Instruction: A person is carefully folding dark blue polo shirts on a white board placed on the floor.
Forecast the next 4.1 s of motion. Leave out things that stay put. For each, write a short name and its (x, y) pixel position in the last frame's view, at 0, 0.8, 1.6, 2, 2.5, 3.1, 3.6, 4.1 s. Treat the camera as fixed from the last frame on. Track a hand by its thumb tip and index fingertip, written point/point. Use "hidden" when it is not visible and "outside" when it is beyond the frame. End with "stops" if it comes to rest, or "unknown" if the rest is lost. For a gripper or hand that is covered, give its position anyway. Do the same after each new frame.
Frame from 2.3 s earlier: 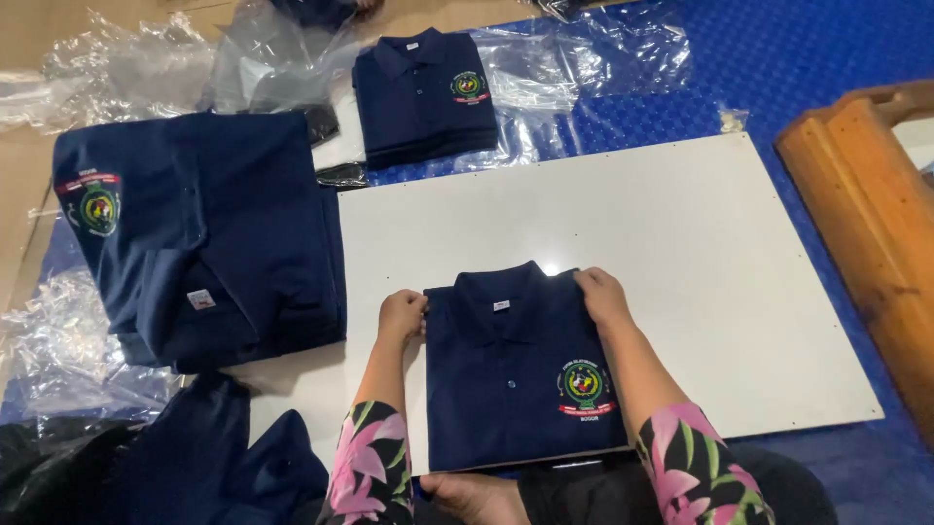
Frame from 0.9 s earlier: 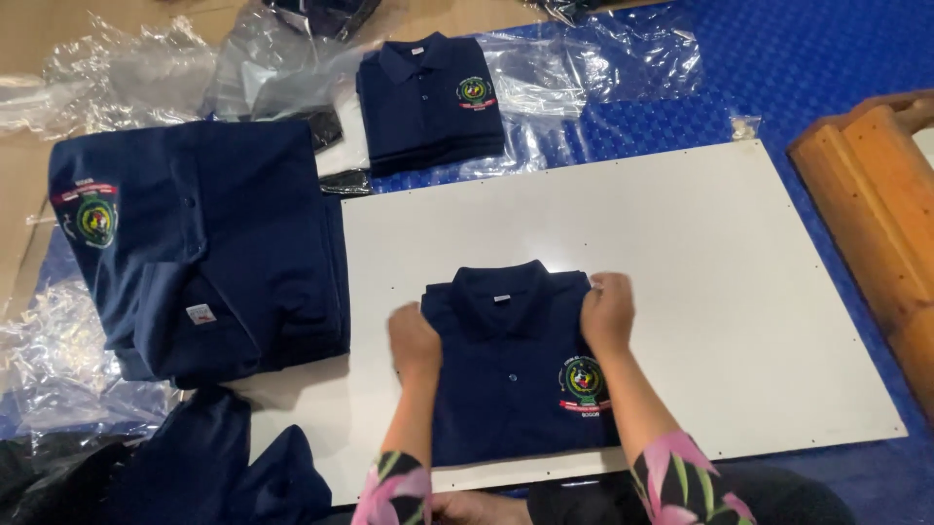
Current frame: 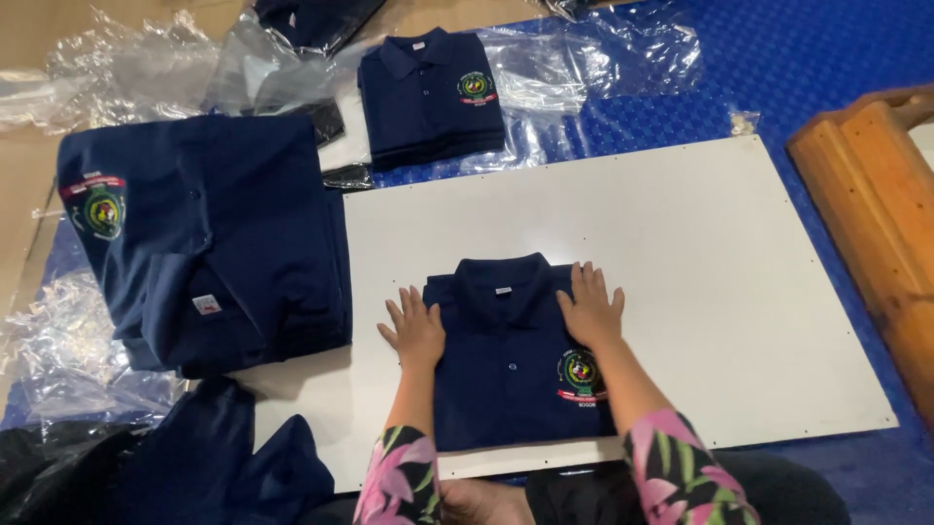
folded navy polo shirt: (518, 357) (511, 351) (511, 351) (511, 351) (511, 351) (511, 351) (519, 366) (510, 338)
left hand: (433, 303)/(412, 290) (464, 374)/(434, 352) (458, 410)/(433, 389) (484, 425)/(449, 386) (499, 424)/(465, 383) (493, 417)/(460, 378) (436, 362)/(431, 364) (431, 323)/(424, 319)
right hand: (560, 289)/(577, 266) (566, 362)/(585, 333) (585, 378)/(602, 355) (552, 407)/(581, 361) (542, 401)/(561, 353) (544, 394)/(560, 350) (573, 358)/(582, 354) (567, 311)/(564, 297)

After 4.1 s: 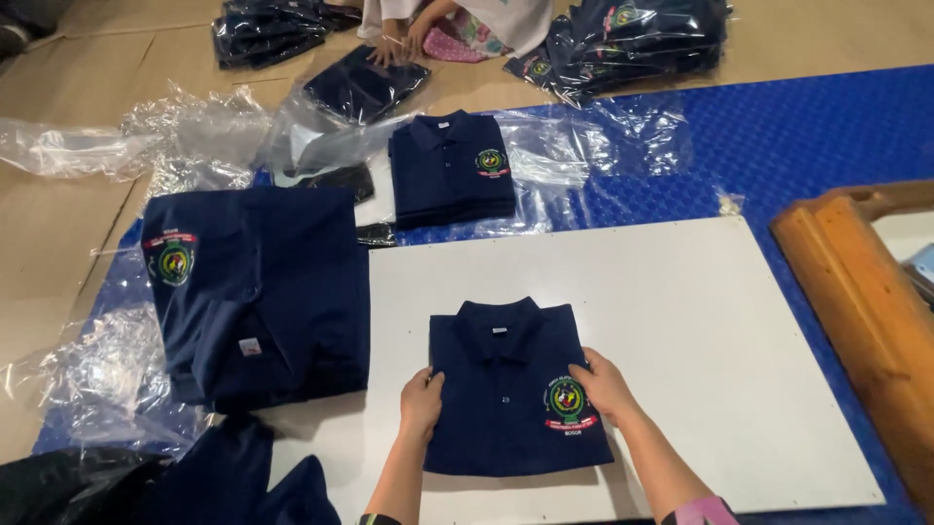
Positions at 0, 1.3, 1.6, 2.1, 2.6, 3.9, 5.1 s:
folded navy polo shirt: (511, 391) (450, 160) stops
navy polo shirt with sleeve flag: (204, 489) (204, 489) (204, 489) (204, 489) outside (531, 388) (557, 410)
left hand: (438, 372)/(432, 368) (484, 402)/(462, 372) (479, 453)/(457, 417) (333, 521)/(293, 496) outside (494, 487)/(502, 456) (492, 489)/(453, 438)
right hand: (564, 369)/(561, 356) (503, 383)/(513, 351) (516, 431)/(527, 394) (412, 475)/(421, 426) outside (732, 408)/(726, 397) (609, 432)/(630, 390)

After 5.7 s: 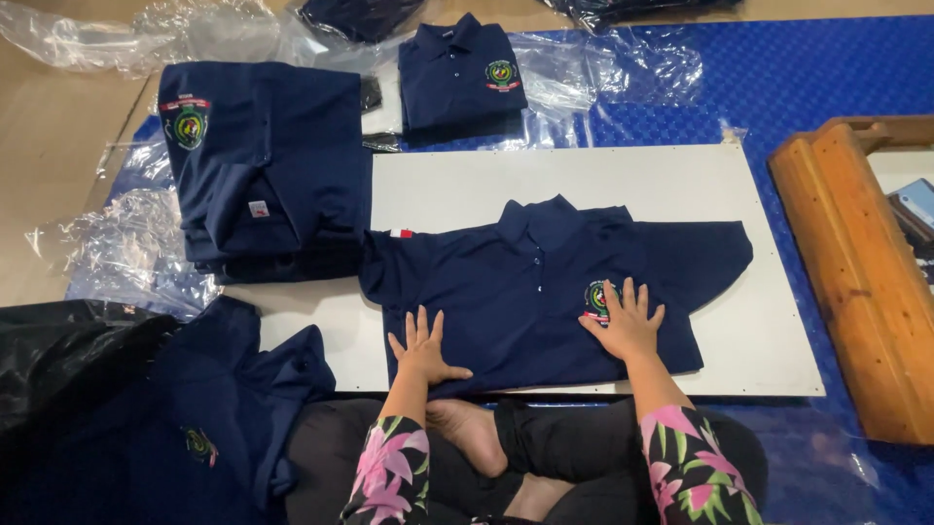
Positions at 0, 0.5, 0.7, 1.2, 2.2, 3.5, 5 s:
navy polo shirt with sleeve flag: (537, 303) (537, 303) (537, 303) (535, 322) (542, 337) stops
left hand: (473, 378)/(440, 313) (474, 379)/(440, 313) (468, 387)/(441, 314) (483, 349)/(470, 327) (562, 386)/(552, 390) (540, 336)/(542, 337) (544, 332)/(538, 335)
right hand: (582, 316)/(606, 284) (580, 321)/(608, 283) (580, 356)/(609, 293) (574, 321)/(582, 312) (552, 341)/(557, 339) (548, 334)/(551, 334) (541, 346)/(546, 342)

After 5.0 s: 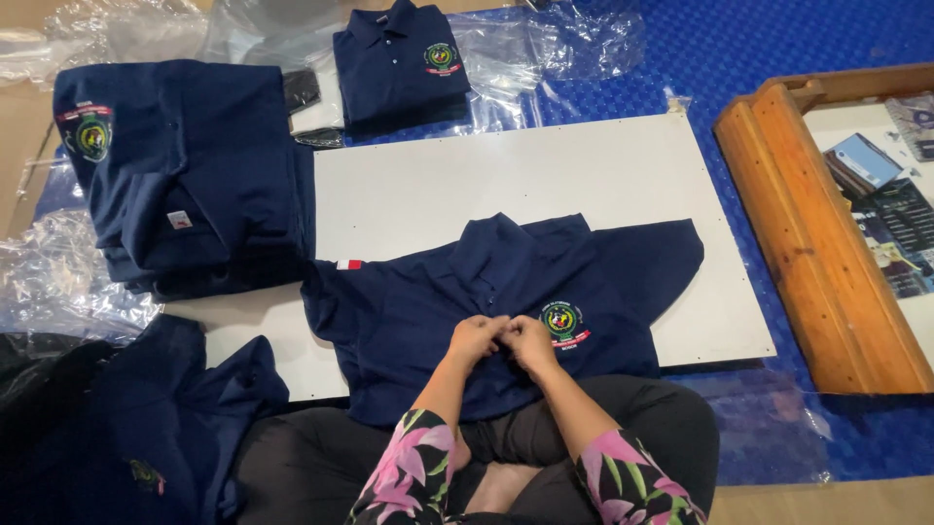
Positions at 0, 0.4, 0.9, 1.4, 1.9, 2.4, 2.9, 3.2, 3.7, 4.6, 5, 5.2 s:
left hand: (501, 322)/(498, 325) (495, 325)/(488, 322) (501, 328)/(491, 322) (496, 327)/(491, 320) (498, 326)/(487, 316) (493, 325)/(481, 315) (494, 328)/(489, 320) (493, 329)/(484, 318) (500, 329)/(489, 323) (502, 334)/(500, 332) stops

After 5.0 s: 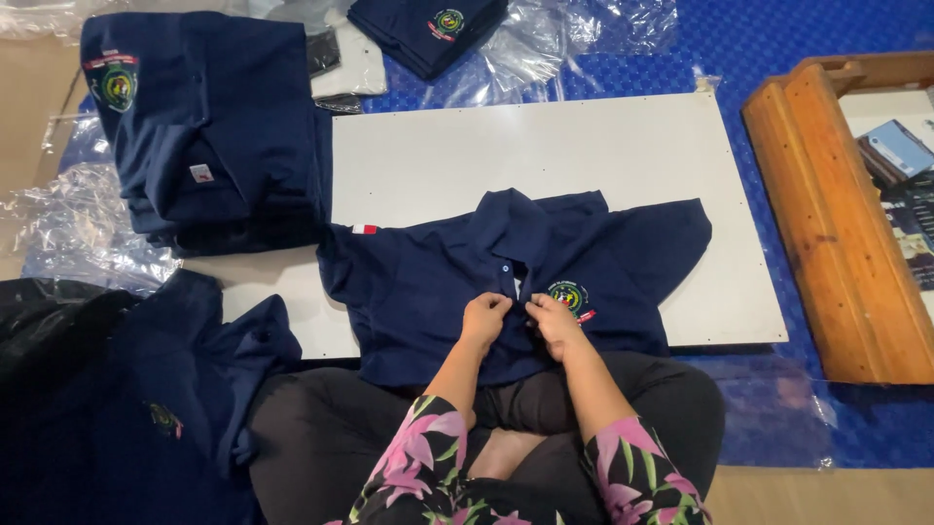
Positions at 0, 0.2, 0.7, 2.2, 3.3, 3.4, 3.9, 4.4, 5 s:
right hand: (524, 304)/(519, 301) (517, 303)/(520, 299) (523, 303)/(520, 304) (505, 314)/(511, 308) (505, 303)/(505, 311) (516, 303)/(521, 304) (522, 298)/(524, 291) (517, 294)/(523, 292) (508, 296)/(513, 292)

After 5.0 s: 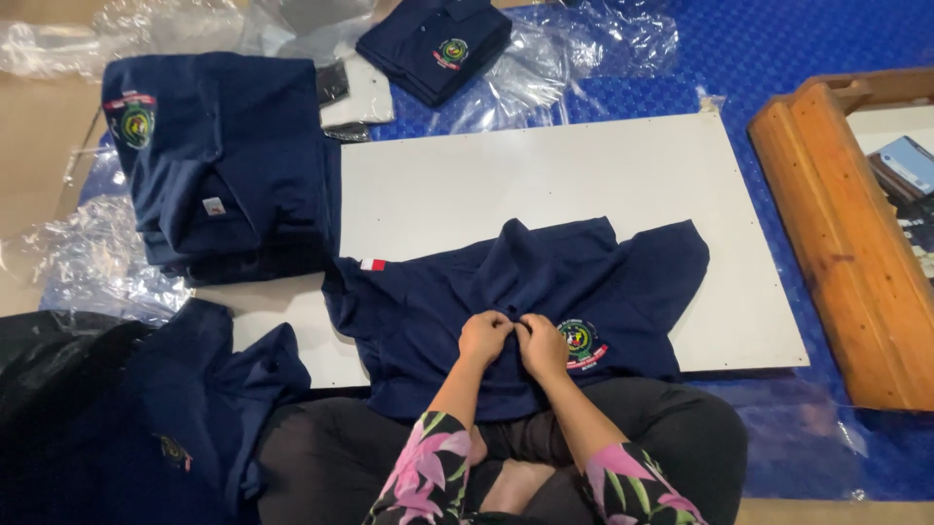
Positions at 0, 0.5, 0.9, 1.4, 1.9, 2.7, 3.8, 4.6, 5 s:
left hand: (509, 325)/(509, 324) (506, 330)/(508, 326) (504, 331)/(506, 325) (513, 327)/(505, 328) (502, 329)/(503, 331) (500, 326)/(502, 327) (503, 324)/(499, 318) (506, 330)/(499, 322) (493, 322)/(493, 314)
right hand: (515, 325)/(520, 321) (514, 325)/(514, 324) (509, 330)/(513, 333) (509, 331)/(513, 334) (514, 331)/(517, 332) (512, 326)/(512, 328) (508, 329)/(512, 327) (512, 325)/(511, 327) (503, 327)/(496, 313)

